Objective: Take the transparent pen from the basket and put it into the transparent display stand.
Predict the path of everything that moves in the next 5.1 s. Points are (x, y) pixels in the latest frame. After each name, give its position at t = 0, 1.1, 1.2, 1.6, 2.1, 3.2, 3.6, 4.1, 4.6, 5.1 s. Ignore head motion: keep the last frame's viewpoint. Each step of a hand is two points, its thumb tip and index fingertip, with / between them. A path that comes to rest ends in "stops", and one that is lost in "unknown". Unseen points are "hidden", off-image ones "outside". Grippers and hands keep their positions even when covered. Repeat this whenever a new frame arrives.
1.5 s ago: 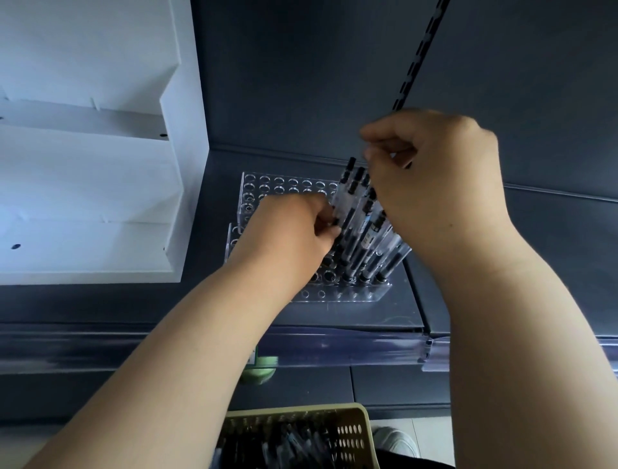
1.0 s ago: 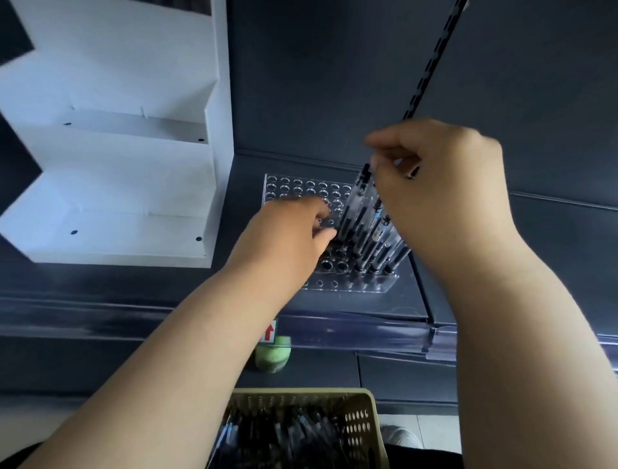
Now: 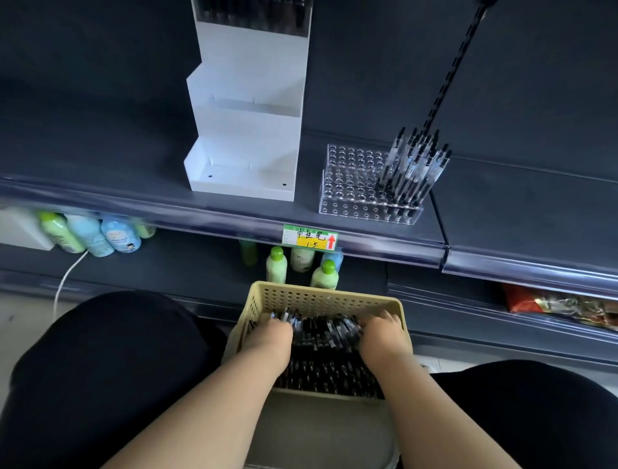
transparent pen with black tip: hidden (307, 296) (312, 295) (343, 236) (373, 127) (377, 139) (395, 155) (397, 174) (391, 178) (391, 178)
transparent pen with black tip: hidden (351, 299) (354, 300) (391, 239) (422, 127) (394, 155) (405, 157) (405, 157) hidden hidden
left hand: (273, 337)/(274, 330) (308, 311)/(306, 301) (317, 306)/(314, 298) (349, 241)/(347, 222) (382, 124)/(377, 114) (383, 140)/(382, 132) (401, 163)/(403, 146) (401, 179)/(396, 175) (384, 185)/(382, 179) (293, 282)/(293, 280)
right hand: (371, 338)/(362, 317) (346, 316)/(349, 294) (348, 305)/(350, 297) (402, 215)/(414, 193) (440, 86)/(436, 84) (406, 136)/(397, 130) (415, 128)/(407, 122) (420, 126)/(410, 121) (409, 147)/(401, 144) (383, 301)/(373, 298)

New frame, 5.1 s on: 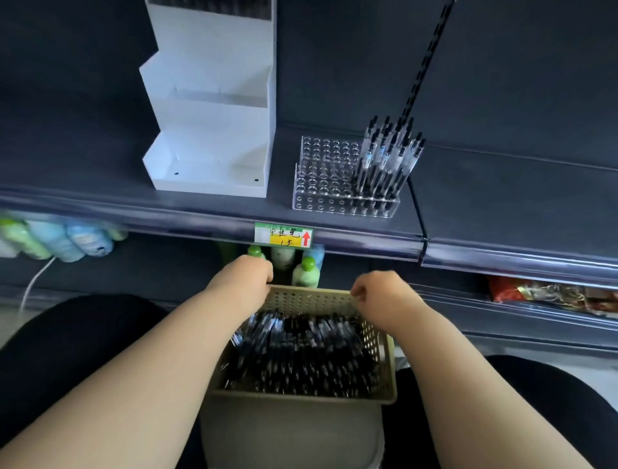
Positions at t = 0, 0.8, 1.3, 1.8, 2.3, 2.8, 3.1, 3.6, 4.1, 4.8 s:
transparent pen with black tip: hidden hidden (272, 317) (287, 307) (312, 250) (323, 118) (325, 114) (307, 111) (317, 116) (349, 129)
transparent pen with black tip: hidden hidden hidden (319, 327) (349, 254) (399, 94) (374, 105) (356, 134) (351, 144) (355, 140)
left hand: (266, 283)/(267, 281) (250, 330)/(256, 318) (268, 322)/(258, 318) (282, 315)/(285, 309) (315, 252)/(314, 248) (329, 131)/(328, 122) (330, 125)/(329, 115) (314, 121)/(312, 112) (324, 127)/(322, 119) (350, 143)/(352, 130)
right hand: (360, 300)/(350, 296) (314, 337)/(316, 336) (309, 351)/(327, 343) (328, 348)/(339, 354) (340, 246)/(344, 257) (412, 64)/(407, 76) (378, 83)/(384, 68) (358, 110)/(356, 102) (360, 112)/(351, 109) (389, 98)/(364, 98)

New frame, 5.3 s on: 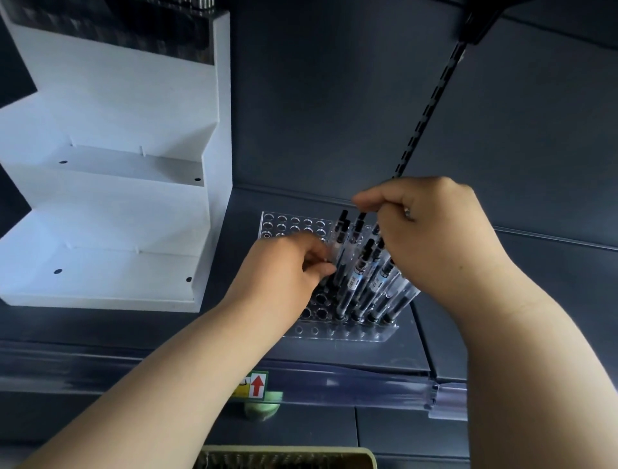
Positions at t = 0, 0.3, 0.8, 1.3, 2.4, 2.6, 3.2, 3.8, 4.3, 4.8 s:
transparent pen with black tip: hidden hidden hidden hidden hidden hidden outside (251, 384) (282, 266) (288, 261)
transparent pen with black tip: hidden hidden hidden hidden hidden hidden outside (354, 345) (362, 247) (350, 250)
left hand: (334, 264)/(334, 257) (331, 261)/(330, 257) (322, 267)/(320, 264) (286, 377)/(286, 348) outside outside outside (253, 367)/(270, 353) (285, 264)/(287, 247) (293, 260)/(293, 242)
right hand: (394, 203)/(349, 197) (390, 203)/(344, 198) (393, 198)/(349, 194) (319, 405)/(293, 404) outside outside outside (368, 324)/(375, 356) (373, 221)/(375, 219) (347, 230)/(356, 217)

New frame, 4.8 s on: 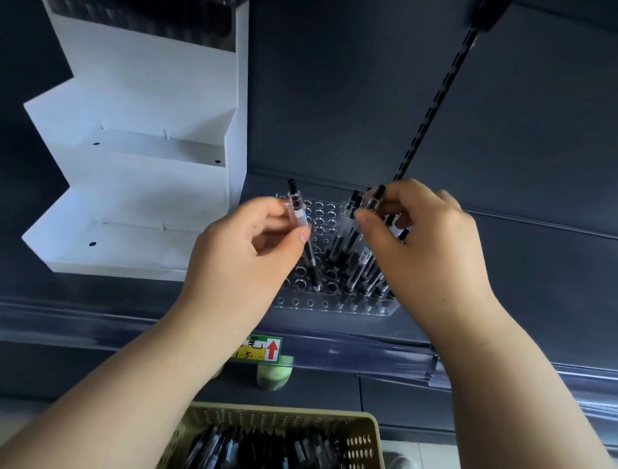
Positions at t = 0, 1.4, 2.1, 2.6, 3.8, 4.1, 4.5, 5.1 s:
transparent pen with black tip: (304, 233) (351, 241) (347, 258) (345, 263) stops
transparent pen with black tip: (360, 227) hidden (363, 245) hidden hidden hidden hidden hidden
transparent pen with black tip: hidden hidden hidden hidden hidden hidden (226, 468) (254, 464)
transparent pen with black tip: hidden hidden hidden hidden hidden hidden (289, 466) (318, 455)
left hand: (309, 232)/(309, 215) (351, 245)/(357, 212) (346, 268)/(337, 256) (294, 365)/(301, 323) (229, 455)/outside (225, 465)/outside outside (272, 461)/(268, 443)
right hand: (358, 206)/(366, 195) (372, 206)/(360, 188) (384, 203)/(377, 186) (364, 351)/(355, 330) outside (287, 466)/(300, 457) (287, 459)/(297, 458) (319, 435)/(317, 406)

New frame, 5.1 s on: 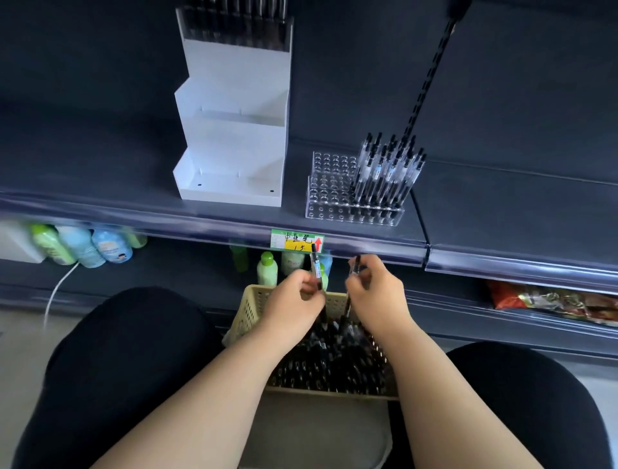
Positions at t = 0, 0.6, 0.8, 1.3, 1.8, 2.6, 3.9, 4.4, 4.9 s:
transparent pen with black tip: (318, 275) (330, 140) (325, 141) (320, 141) (315, 136) (343, 143) (350, 157) stops
transparent pen with black tip: (351, 288) (384, 116) (361, 110) (357, 136) (353, 142) (350, 149) hidden hidden hidden
left hand: (325, 288)/(322, 280) (339, 148)/(334, 132) (331, 145)/(331, 135) (328, 145)/(326, 135) (322, 137)/(319, 129) (346, 149)/(346, 133) (337, 179)/(336, 164) (305, 283)/(311, 271) (264, 330)/(266, 325)
right hand: (352, 275)/(350, 262) (406, 99)/(404, 85) (377, 91)/(374, 87) (362, 120)/(358, 113) (357, 125)/(355, 116) (361, 124)/(351, 123) (369, 129)/(359, 131) (353, 291)/(346, 295) (354, 339)/(350, 336)

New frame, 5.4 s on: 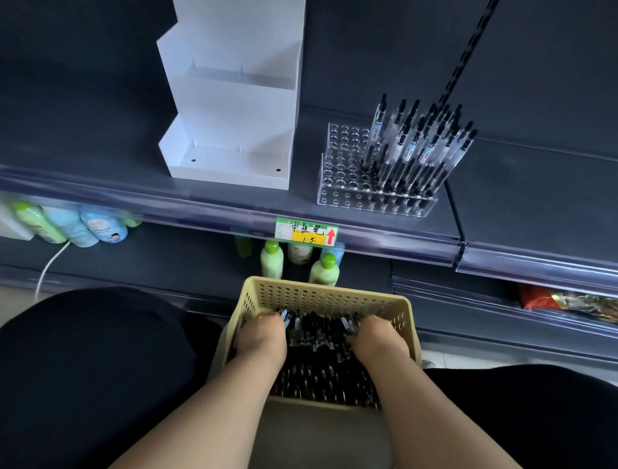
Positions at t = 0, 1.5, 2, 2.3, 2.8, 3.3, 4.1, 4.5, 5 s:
transparent pen with black tip: (285, 320) (341, 153) (361, 101) (352, 109) (352, 111) (371, 122) (379, 150) (376, 158) (376, 158)
transparent pen with black tip: (349, 327) (444, 135) (412, 93) (396, 113) (381, 130) (381, 130) hidden hidden hidden
left hand: (264, 328)/(270, 321) (349, 164)/(347, 126) (368, 108)/(365, 92) (357, 121)/(359, 104) (356, 118)/(359, 98) (376, 132)/(378, 106) (380, 159)/(377, 153) (355, 174)/(359, 163) (318, 288)/(325, 276)
right hand: (361, 338)/(362, 332) (446, 124)/(478, 96) (427, 67)/(430, 56) (401, 97)/(405, 78) (390, 112)/(391, 89) (390, 107)/(385, 101) (400, 102)/(395, 86) (396, 132)/(394, 125) (375, 293)/(368, 291)

